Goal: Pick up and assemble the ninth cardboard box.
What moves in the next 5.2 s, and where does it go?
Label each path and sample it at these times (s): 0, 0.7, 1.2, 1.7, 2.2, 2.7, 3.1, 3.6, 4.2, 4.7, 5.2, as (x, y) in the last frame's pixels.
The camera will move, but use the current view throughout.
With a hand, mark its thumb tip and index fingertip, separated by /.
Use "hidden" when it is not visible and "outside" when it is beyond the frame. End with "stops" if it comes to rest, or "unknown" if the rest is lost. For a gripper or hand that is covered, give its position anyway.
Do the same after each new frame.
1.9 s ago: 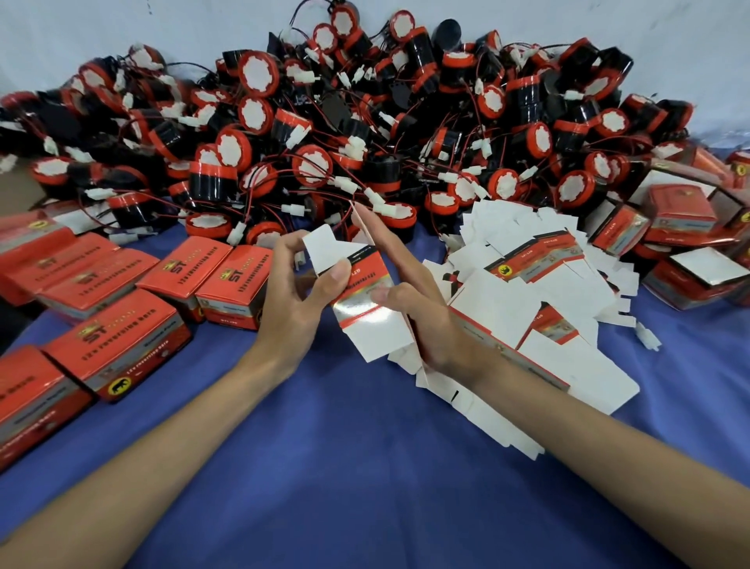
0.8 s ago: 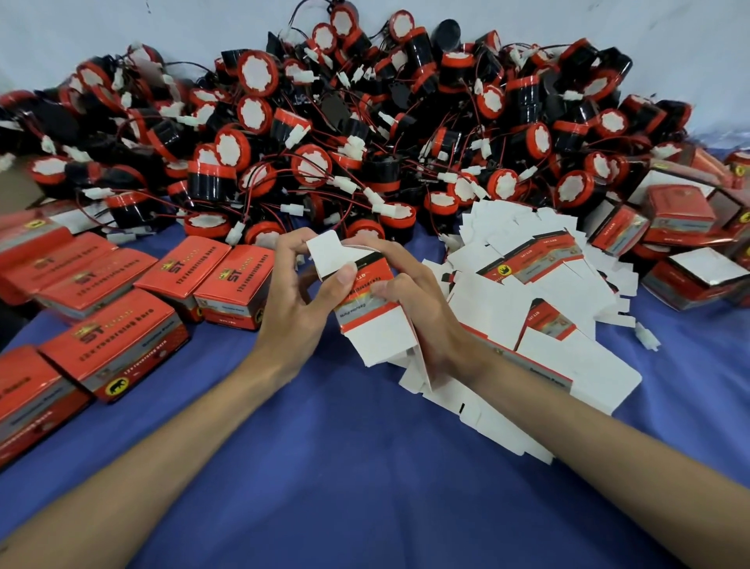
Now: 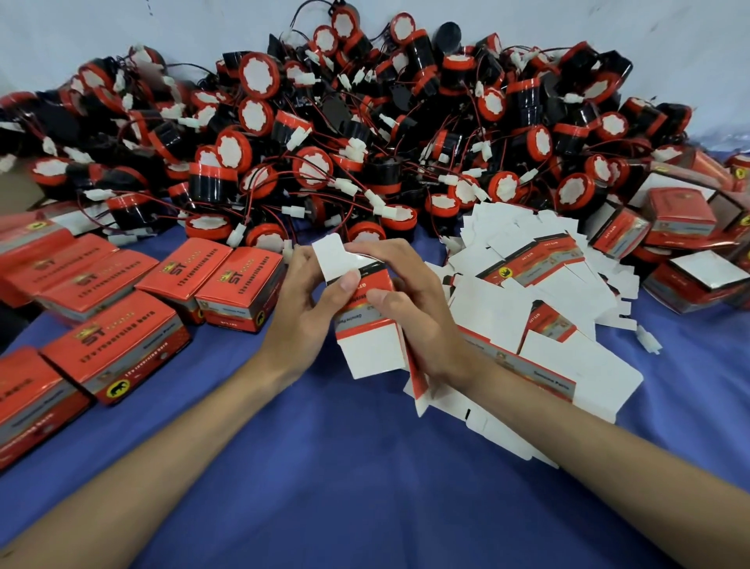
red and white cardboard box: (364, 307) (366, 309) (367, 309) (366, 307) (366, 307) (377, 309) (368, 311) (369, 314) (358, 313) (351, 317) (369, 299)
left hand: (355, 265)/(367, 251) (356, 270)/(351, 260) (354, 269)/(356, 253) (348, 267)/(352, 257) (348, 263)/(344, 257) (342, 259)/(359, 256) (341, 257)/(348, 280) (339, 258)/(344, 288) (316, 248)/(337, 268) (293, 243)/(323, 270) (367, 298)/(360, 238)
right hand: (369, 282)/(346, 244) (363, 284)/(342, 251) (372, 279)/(346, 244) (361, 278)/(344, 253) (365, 272)/(345, 277) (378, 265)/(354, 271) (372, 275)/(358, 289) (372, 272)/(348, 258) (364, 279)/(338, 264) (351, 292)/(327, 265) (371, 272)/(344, 261)

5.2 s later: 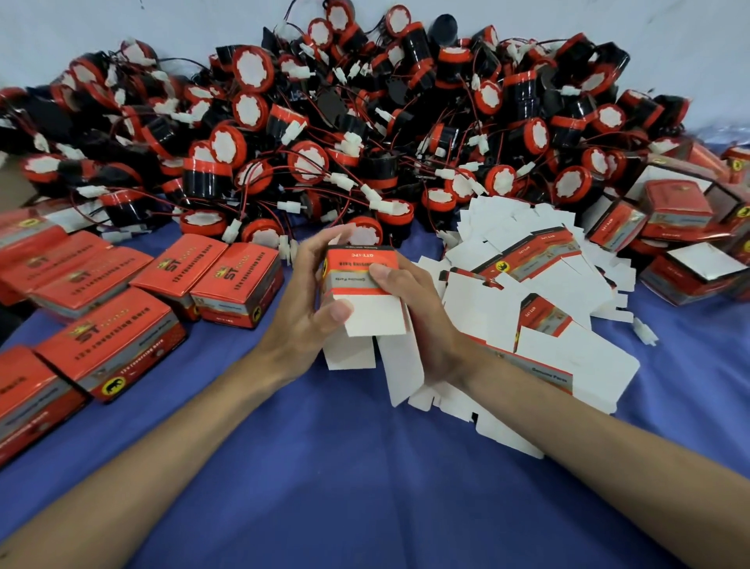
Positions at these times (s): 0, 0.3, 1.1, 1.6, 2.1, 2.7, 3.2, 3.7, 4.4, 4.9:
red and white cardboard box: (364, 293) (364, 291) (355, 295) (353, 299) (351, 302) (363, 280) (354, 287) (350, 289) (322, 284) (318, 289)
left hand: (362, 292)/(355, 232) (371, 293)/(361, 242) (362, 300)/(348, 253) (363, 310)/(344, 260) (362, 308)/(352, 276) (361, 278)/(349, 247) (372, 294)/(348, 252) (372, 293)/(335, 260) (349, 269)/(304, 237) unknown
right hand: (367, 267)/(339, 256) (368, 264)/(338, 254) (361, 269)/(358, 249) (361, 277)/(352, 258) (359, 280)/(348, 272) (390, 233)/(344, 248) (377, 242)/(334, 262) (373, 237)/(324, 252) (357, 277)/(339, 278) (355, 274)/(341, 283)

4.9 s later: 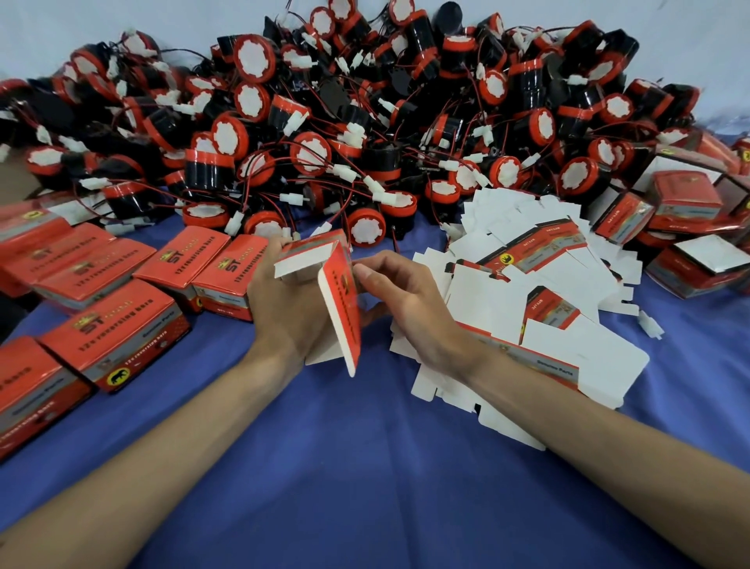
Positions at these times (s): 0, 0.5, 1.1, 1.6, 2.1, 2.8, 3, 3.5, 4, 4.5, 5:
red and white cardboard box: (321, 282) (310, 270) (325, 282) (322, 274) (347, 267) stops
right hand: (358, 266)/(344, 275) (327, 315)/(338, 240) (376, 256)/(350, 239) (313, 336)/(341, 228) (381, 268)/(364, 230) (376, 274)/(363, 240) (366, 278)/(359, 250) (365, 277)/(361, 247) (362, 273)/(348, 249) (359, 277)/(353, 246) (363, 275)/(356, 247)

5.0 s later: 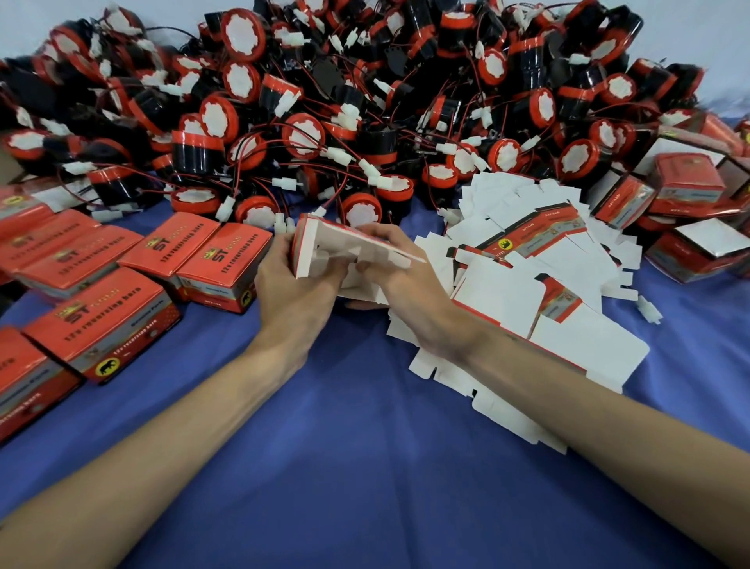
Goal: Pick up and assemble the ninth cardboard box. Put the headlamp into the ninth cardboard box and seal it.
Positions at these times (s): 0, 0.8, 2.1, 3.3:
red and black headlamp with wire: (361, 210) (361, 210) hidden (474, 140)
left hand: (349, 255)/(330, 237) (353, 254)/(328, 233) (302, 227)/(306, 219) (396, 274)/(343, 205)
right hand: (359, 260)/(352, 232) (363, 261)/(354, 224) (406, 183)/(346, 228) (451, 106)/(441, 128)

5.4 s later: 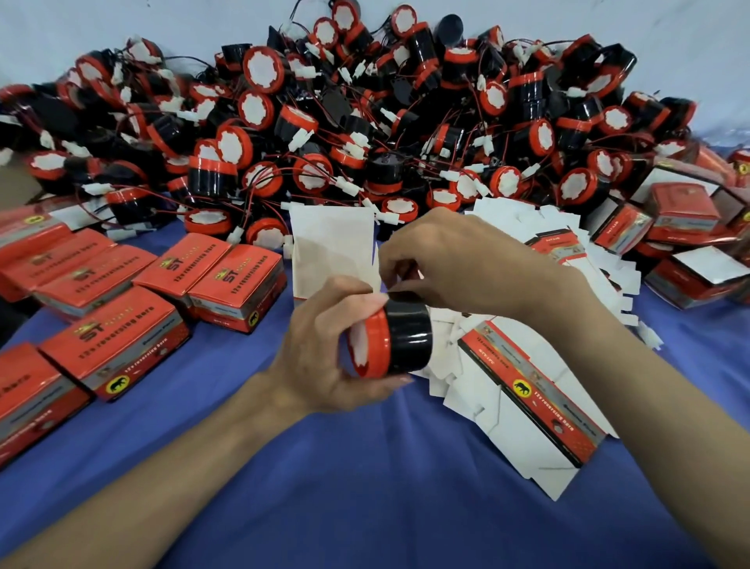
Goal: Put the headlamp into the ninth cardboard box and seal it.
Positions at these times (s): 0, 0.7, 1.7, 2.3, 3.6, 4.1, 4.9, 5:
red and white cardboard box: (336, 260) (336, 260) (332, 273) (339, 285) (351, 277) (355, 279) (362, 283) (362, 283)
red and black headlamp with wire: (390, 334) (379, 298) (360, 268) (357, 247) hidden (366, 297) stops
left hand: (414, 329)/(398, 284) (402, 322)/(354, 242) (371, 266)/(327, 225) (365, 273)/(322, 229) (378, 311)/(323, 273) (381, 314)/(325, 277) (391, 313)/(329, 271) (394, 312)/(330, 273)
right hand: (384, 287)/(387, 290) (378, 248)/(377, 257) (332, 282)/(311, 257) (327, 264)/(320, 233) (350, 295)/(349, 301) (333, 298)/(332, 301) (379, 277)/(370, 269) (381, 279)/(363, 265)

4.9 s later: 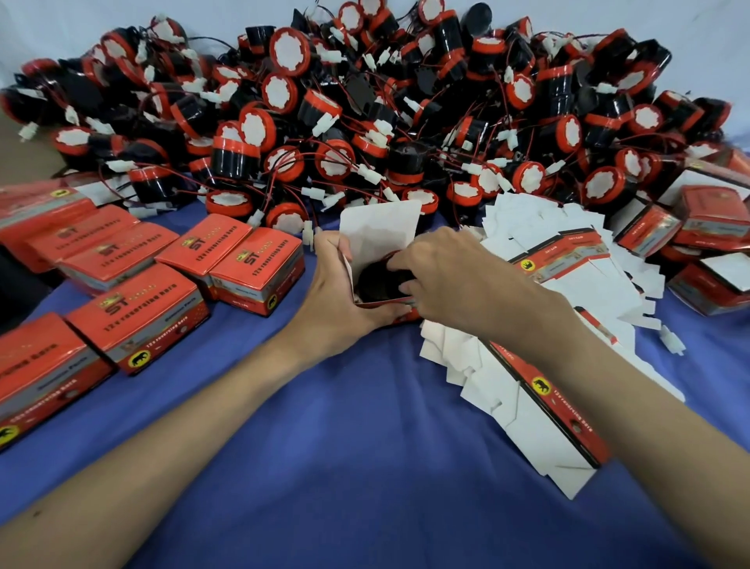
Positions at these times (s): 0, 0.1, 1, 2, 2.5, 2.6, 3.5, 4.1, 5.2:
left hand: (409, 304)/(350, 259) (414, 303)/(352, 260) (417, 305)/(351, 261) (403, 295)/(363, 239) (373, 263)/(391, 230) (372, 267)/(362, 225) (389, 284)/(378, 237) (372, 277)/(377, 241) (376, 279)/(377, 242)
right hand: (400, 267)/(390, 259) (402, 269)/(383, 254) (429, 243)/(396, 235) (419, 243)/(414, 223) (407, 244)/(398, 228) (407, 244)/(410, 202) (394, 262)/(385, 229) (389, 274)/(380, 246) (394, 270)/(388, 254)

